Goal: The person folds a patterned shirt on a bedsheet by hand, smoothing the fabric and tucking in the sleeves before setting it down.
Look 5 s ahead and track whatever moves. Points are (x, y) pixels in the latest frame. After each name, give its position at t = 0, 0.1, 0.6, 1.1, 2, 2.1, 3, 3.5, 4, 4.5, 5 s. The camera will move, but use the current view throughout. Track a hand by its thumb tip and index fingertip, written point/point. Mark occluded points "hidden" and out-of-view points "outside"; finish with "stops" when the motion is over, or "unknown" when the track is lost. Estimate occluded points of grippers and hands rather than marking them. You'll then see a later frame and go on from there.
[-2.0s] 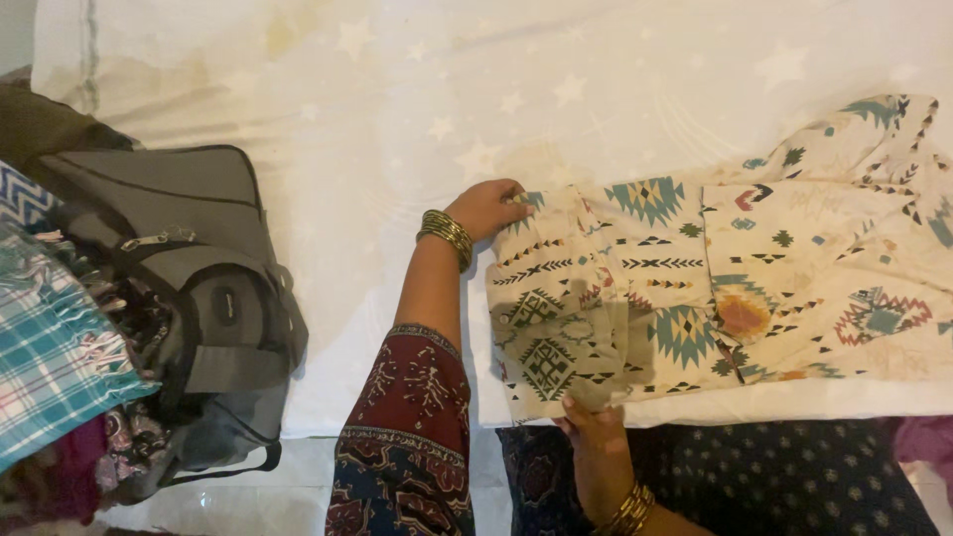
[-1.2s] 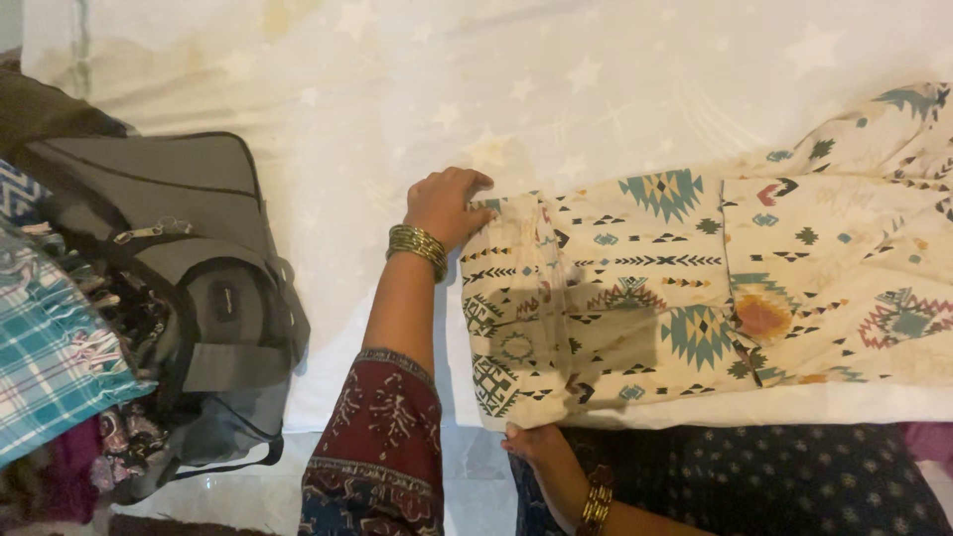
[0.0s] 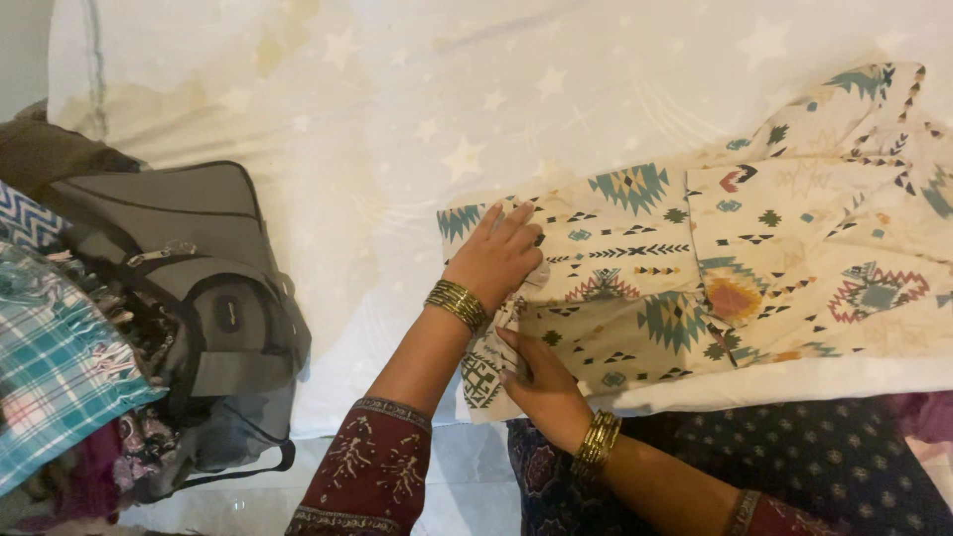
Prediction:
cream shirt with geometric pattern: (707, 256) (709, 256) (704, 256) (699, 254) (683, 257) (685, 259) (693, 256) (689, 256) stops
left hand: (522, 264)/(528, 259) (519, 263)/(525, 255) (488, 273)/(495, 267) (499, 243)/(502, 232) (417, 249)/(413, 247) (416, 242)/(418, 241) (478, 283)/(476, 243) (543, 352)/(509, 324) (510, 297)/(490, 298) (527, 285)/(511, 282) (543, 389)/(522, 362)
right hand: (507, 377)/(505, 333) (511, 372)/(510, 334) (545, 322)/(544, 285) (504, 335)/(497, 310) (499, 414)/(523, 349) (504, 403)/(541, 342) (509, 399)/(523, 411) (550, 327)/(556, 317) (527, 278)/(532, 267) (535, 280)/(535, 268) (523, 288)/(546, 256)

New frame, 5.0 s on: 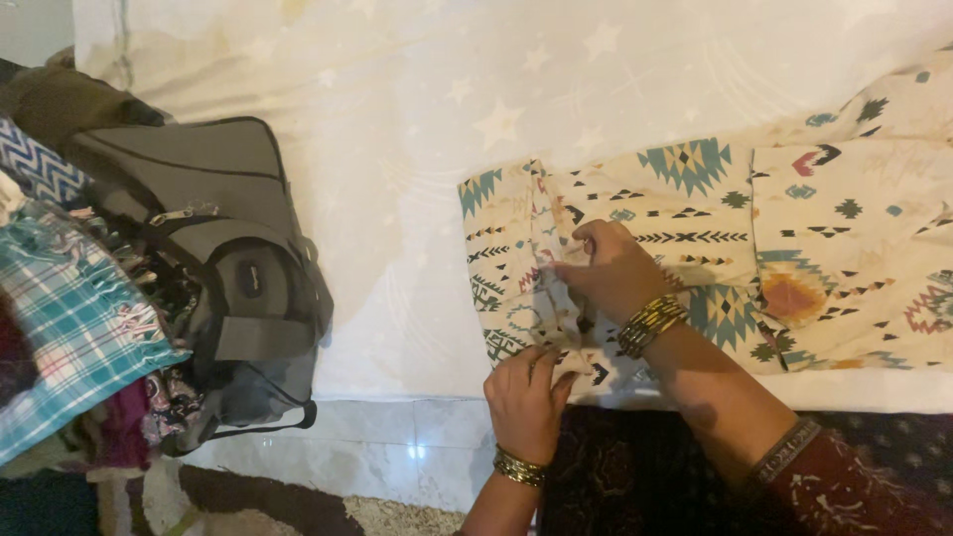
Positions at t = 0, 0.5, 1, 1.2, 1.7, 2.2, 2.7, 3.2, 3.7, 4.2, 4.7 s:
cream shirt with geometric pattern: (739, 246) (722, 248) (713, 252) (713, 254) (712, 254) (713, 257) (712, 256) (708, 256) (704, 257) (693, 259) (670, 253)
left hand: (574, 376)/(553, 348) (551, 383)/(554, 364) (562, 403)/(567, 371) (588, 417)/(581, 360) (599, 390)/(587, 346) (570, 341)/(554, 336) (556, 310)/(541, 321) (574, 313)/(561, 319) (569, 325)/(540, 281) (579, 322)/(549, 277) (583, 319)/(543, 278)
right hand: (557, 270)/(583, 236) (542, 250)/(564, 205) (579, 249)/(597, 220) (578, 247)/(598, 223) (577, 293)/(566, 253) (536, 286)/(553, 276) (531, 275)/(549, 275) (547, 272)/(565, 269) (558, 280)/(574, 279) (544, 193)/(559, 192) (504, 291)/(471, 275)

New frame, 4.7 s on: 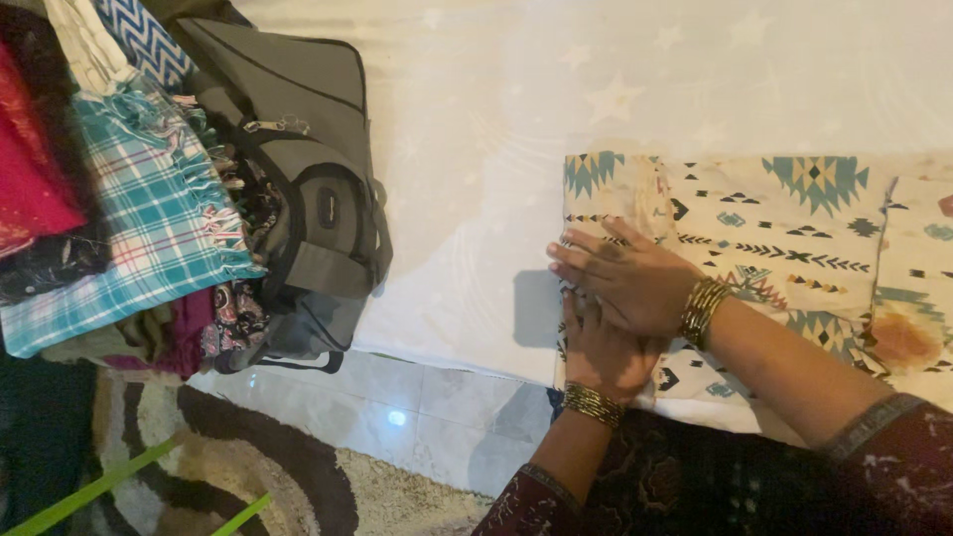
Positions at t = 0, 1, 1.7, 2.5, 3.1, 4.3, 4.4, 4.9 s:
cream shirt with geometric pattern: (794, 280) (813, 290) (806, 292) (863, 294) (880, 293) outside outside outside
left hand: (666, 328)/(630, 276) (661, 331)/(639, 282) (660, 330)/(640, 273) (627, 332)/(612, 282) (577, 279)/(548, 264) (811, 281)/(768, 215) (822, 285)/(766, 219) outside
right hand: (594, 281)/(562, 256) (599, 251)/(565, 212) (591, 208)/(570, 163) (603, 298)/(618, 241) (595, 267)/(626, 218) (832, 231)/(769, 198) (861, 229)/(797, 193) outside

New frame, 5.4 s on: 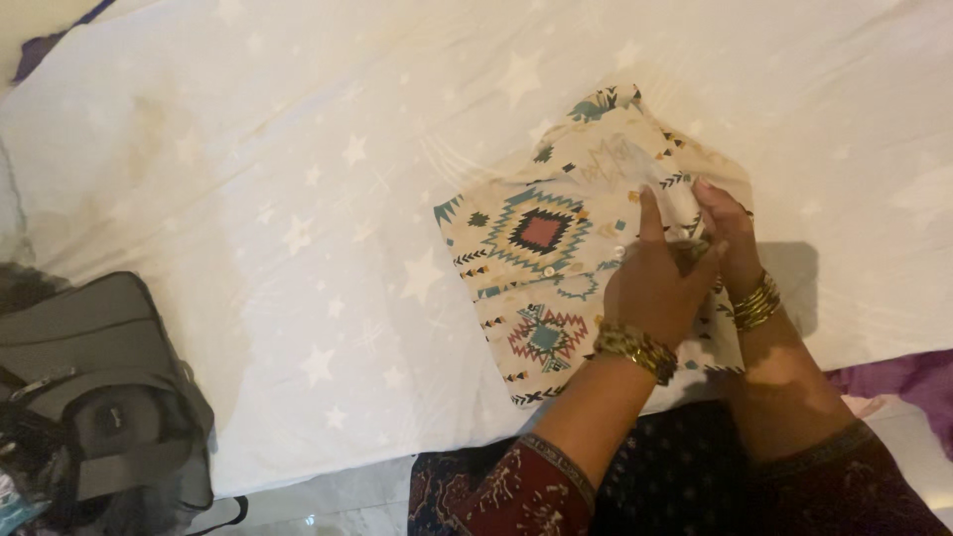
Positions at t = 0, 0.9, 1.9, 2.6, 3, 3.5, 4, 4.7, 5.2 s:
cream shirt with geometric pattern: (599, 250) (618, 240) (616, 246) (629, 246) (629, 237) (643, 238) (640, 240) stops
left hand: (724, 253)/(635, 192) (778, 337)/(764, 313) (589, 342)/(550, 288) (513, 250)/(513, 271) (503, 282)/(509, 264) (534, 298)/(523, 276) (521, 297)/(515, 303) (526, 293)/(515, 274) (532, 296)/(528, 294)
right hand: (717, 180)/(681, 174) (672, 132)/(659, 119) (630, 248)/(632, 191) (630, 258)/(639, 210) (598, 298)/(580, 255) stops

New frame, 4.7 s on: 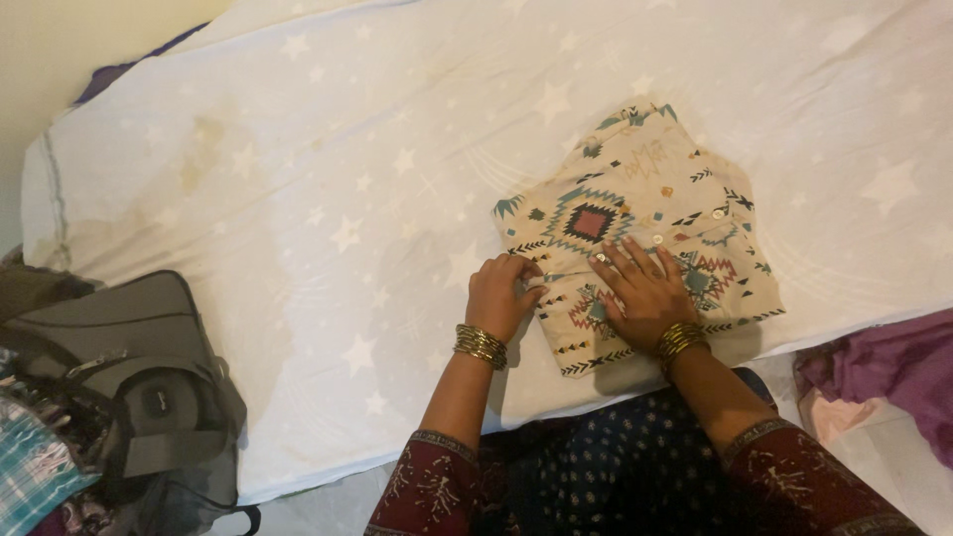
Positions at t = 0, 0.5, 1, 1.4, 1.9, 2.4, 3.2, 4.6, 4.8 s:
cream shirt with geometric pattern: (640, 246) (638, 241) (638, 241) (638, 241) (635, 244) (637, 243) (620, 258) (469, 320) (473, 332)
left hand: (545, 292)/(534, 275) (548, 297)/(546, 294) (538, 289)/(535, 284) (529, 286)/(526, 276) (529, 292)/(522, 291) (511, 272)/(512, 274) (540, 252)/(529, 240) (568, 410)/(541, 383) (511, 427)/(510, 426)
right hand: (604, 297)/(592, 258) (607, 295)/(595, 256) (606, 292)/(594, 255) (610, 292)/(596, 255) (607, 294)/(594, 255) (610, 296)/(595, 258) (627, 284)/(614, 243) (602, 236)/(574, 256) (572, 262)/(567, 261)

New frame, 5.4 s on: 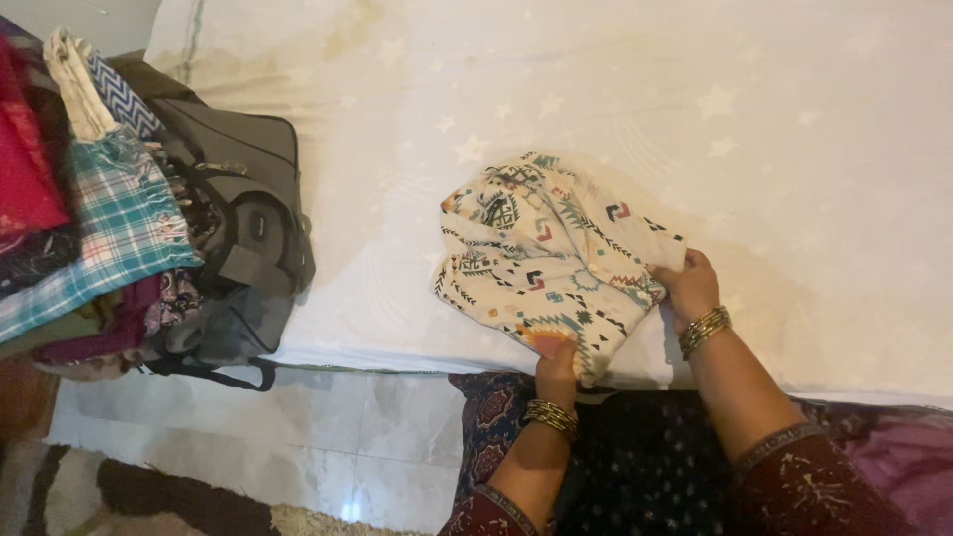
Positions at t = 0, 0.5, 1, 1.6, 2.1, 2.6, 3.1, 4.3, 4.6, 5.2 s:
cream shirt with geometric pattern: (555, 265) (569, 293) (581, 292) (600, 282) (616, 252) (617, 254) (614, 275) (623, 279) stops
left hand: (572, 339)/(569, 335) (544, 363)/(540, 358) (499, 296)/(492, 288) (517, 276)/(518, 263) (513, 247)/(481, 238) (544, 326)/(519, 323) (544, 355)/(521, 345) (608, 273)/(604, 243) (629, 250)/(615, 215) (603, 228)/(586, 207)
right hand: (650, 268)/(666, 251) (679, 300)/(671, 303) (627, 231)/(634, 247) (662, 255)/(652, 240) (710, 243)/(716, 228) (695, 314)/(726, 279) (701, 350)/(725, 316) (680, 278)/(676, 271) (661, 259)/(655, 236) (679, 219)/(720, 208)

